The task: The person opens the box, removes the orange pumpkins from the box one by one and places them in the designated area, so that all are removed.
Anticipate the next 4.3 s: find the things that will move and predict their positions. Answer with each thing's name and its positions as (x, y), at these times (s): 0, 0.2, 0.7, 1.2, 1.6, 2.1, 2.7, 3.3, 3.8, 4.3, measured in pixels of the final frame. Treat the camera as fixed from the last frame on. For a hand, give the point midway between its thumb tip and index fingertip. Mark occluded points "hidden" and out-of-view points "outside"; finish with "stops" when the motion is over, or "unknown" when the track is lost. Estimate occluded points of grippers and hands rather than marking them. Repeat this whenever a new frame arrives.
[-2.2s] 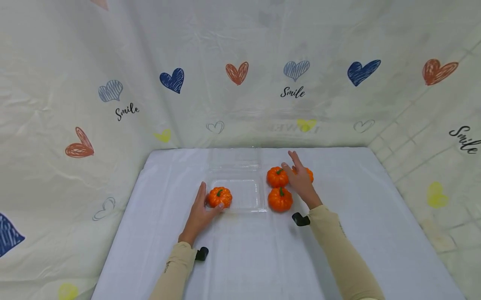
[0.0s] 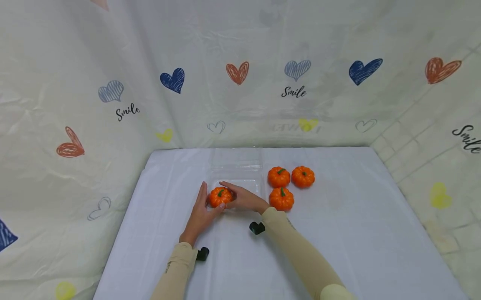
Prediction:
small orange pumpkin: (220, 197) (220, 198) (223, 194) (229, 188) (235, 186) (245, 183) (261, 181) (283, 181) (300, 186) (308, 191)
right hand: (227, 195) (226, 196) (229, 193) (235, 186) (240, 185) (251, 182) (268, 179) (292, 179) (308, 183) (318, 190)

